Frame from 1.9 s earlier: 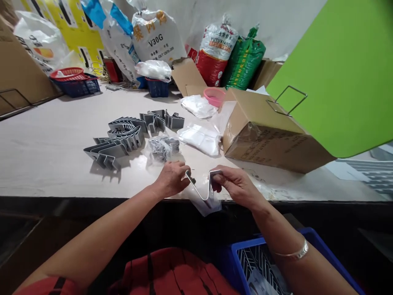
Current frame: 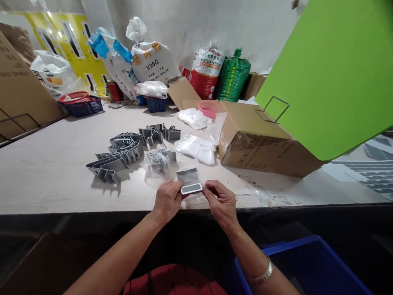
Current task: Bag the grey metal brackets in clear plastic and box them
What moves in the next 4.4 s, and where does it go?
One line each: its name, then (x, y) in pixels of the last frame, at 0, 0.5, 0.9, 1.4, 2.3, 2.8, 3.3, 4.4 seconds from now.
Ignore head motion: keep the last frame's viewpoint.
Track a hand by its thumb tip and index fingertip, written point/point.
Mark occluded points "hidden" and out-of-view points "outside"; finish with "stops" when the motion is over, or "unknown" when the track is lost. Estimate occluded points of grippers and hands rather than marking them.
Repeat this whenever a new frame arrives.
grey metal bracket: (190, 182) (193, 191) (186, 192) (185, 189) (171, 158) hidden hidden hidden
clear plastic bag: (189, 177) (193, 193) (186, 193) (185, 188) (171, 158) hidden hidden hidden
left hand: (183, 191)/(180, 199) (183, 182)/(178, 189) (178, 174)/(175, 182) (188, 201)/(193, 200) (155, 156)/(153, 158) (158, 154)/(155, 155) (160, 159)/(152, 153) (191, 175)/(188, 173)
right hand: (203, 186)/(206, 190) (204, 183)/(207, 187) (199, 185)/(200, 188) (193, 191)/(181, 183) (170, 171)/(168, 158) (176, 165)/(174, 150) (205, 156)/(204, 160) (214, 171)/(215, 180)

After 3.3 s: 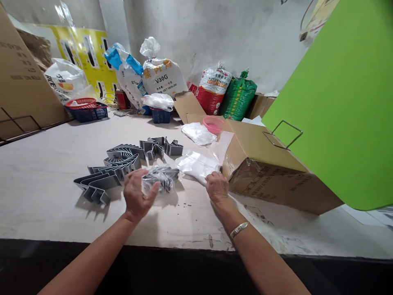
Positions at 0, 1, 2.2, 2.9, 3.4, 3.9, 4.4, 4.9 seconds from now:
grey metal bracket: hidden hidden hidden hidden hidden hidden (76, 206) (89, 201)
clear plastic bag: hidden (201, 201) (167, 216) (170, 216) (165, 226) (161, 227) (145, 252) outside
left hand: (158, 182)/(150, 174) (193, 209)/(189, 203) (157, 210)/(153, 217) (159, 223)/(156, 212) (160, 221)/(149, 220) (164, 238)/(144, 218) (129, 253)/(136, 256) outside
right hand: (208, 179)/(207, 182) (220, 203)/(220, 213) (203, 164)/(209, 162) (182, 190)/(187, 186) (172, 223)/(180, 212) (180, 224)/(180, 233) (172, 245)/(177, 237) (92, 214)/(105, 200)

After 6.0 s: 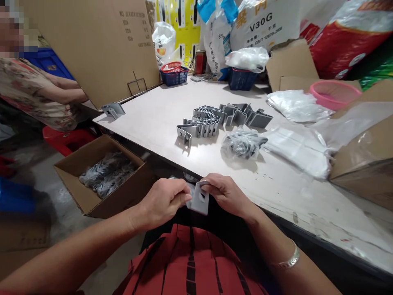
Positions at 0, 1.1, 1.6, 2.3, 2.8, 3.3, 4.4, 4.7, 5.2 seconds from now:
grey metal bracket: (198, 197) (186, 196) (184, 210) (181, 218) (189, 214) (280, 140) hidden hidden hidden
clear plastic bag: (189, 193) (183, 191) (183, 208) (181, 217) (189, 217) (277, 141) hidden hidden hidden
clear plastic bag: hidden hidden hidden hidden hidden hidden (278, 170) (274, 175) (266, 185)
bundle of bagged brackets: (244, 146) (244, 146) (244, 146) (244, 146) (244, 146) (244, 141) (232, 138) stops
left hand: (189, 195)/(186, 201) (180, 195)/(170, 199) (176, 216)/(177, 221) (177, 218)/(175, 226) (182, 216)/(182, 203) (241, 128)/(231, 123) (223, 133)/(215, 126) (260, 172)/(247, 180) (257, 182)/(249, 181)
right hand: (203, 187)/(201, 194) (198, 194)/(196, 198) (196, 209)/(193, 209) (187, 230)/(191, 231) (193, 216)/(191, 219) (286, 149)/(285, 143) (280, 176)/(277, 175) (276, 186)/(270, 187) (280, 192)/(273, 185)

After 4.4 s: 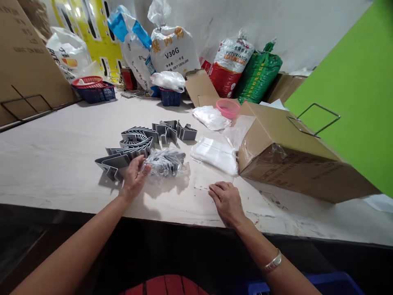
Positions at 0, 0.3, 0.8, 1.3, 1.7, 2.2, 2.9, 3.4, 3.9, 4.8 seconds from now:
grey metal bracket: hidden hidden hidden hidden hidden hidden (110, 171) (108, 175) (129, 168) (228, 216)
clear plastic bag: (209, 184) (205, 193) (199, 211) (201, 202) (202, 221) (200, 208) (200, 199) (187, 212) (158, 194) (211, 203)
left hand: (149, 166)/(144, 157) (189, 203)/(183, 211) (192, 208)/(186, 211) (203, 201)/(188, 210) (205, 203)/(191, 212) (200, 212)/(195, 198) (188, 210)/(188, 209) (190, 213)/(194, 195) (187, 208)/(189, 206) (206, 202)/(205, 209)
right hand: (211, 189)/(209, 188) (208, 205)/(205, 207) (209, 216)/(204, 209) (202, 216)/(199, 212) (200, 215)/(199, 214) (206, 205)/(206, 209) (212, 201)/(218, 203) (108, 187)/(116, 176) (140, 160)/(139, 168) (238, 203)/(230, 205)

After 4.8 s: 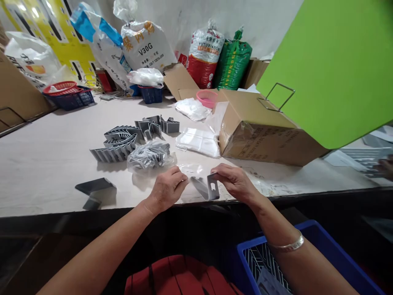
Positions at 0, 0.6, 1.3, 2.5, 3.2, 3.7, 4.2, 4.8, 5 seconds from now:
grey metal bracket: (206, 188) (195, 172) (199, 179) (191, 187) (177, 147) (165, 151) hidden hidden hidden
clear plastic bag: (192, 180) (196, 176) (199, 182) (191, 190) (177, 146) (166, 152) hidden hidden hidden
left hand: (187, 180)/(187, 186) (195, 174)/(183, 179) (195, 184)/(187, 188) (190, 187)/(195, 190) (140, 155)/(133, 150) (141, 157)/(139, 153) stops
right hand: (213, 176)/(208, 179) (209, 178)/(212, 176) (215, 173)/(219, 177) (199, 186)/(197, 191) (183, 147)/(182, 143) (166, 164)/(164, 162) (164, 161)/(162, 152) (160, 161)/(161, 150) (159, 160)/(161, 151)

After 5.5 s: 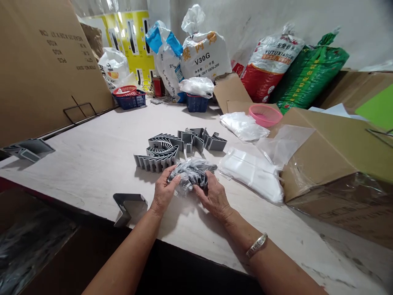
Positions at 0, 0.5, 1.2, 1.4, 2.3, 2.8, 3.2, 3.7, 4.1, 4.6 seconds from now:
clear plastic bag: hidden hidden hidden (253, 171) (254, 221) (228, 228) (237, 212) (249, 240) (265, 266) (244, 220)
clear plastic bag: hidden hidden hidden hidden (259, 219) (257, 188) (250, 158) hidden hidden hidden
left hand: (180, 176)/(178, 167) (184, 174)/(179, 167) (175, 173)/(169, 166) (194, 189)/(188, 174) unknown
right hand: (196, 186)/(201, 171) (196, 181)/(197, 172) (259, 181)/(257, 187) (261, 182)/(259, 187) (298, 246)/(290, 240) (274, 201)/(269, 204) (264, 168)/(262, 168) (268, 248)/(249, 202) (268, 220)/(264, 231) (278, 213)/(285, 202)

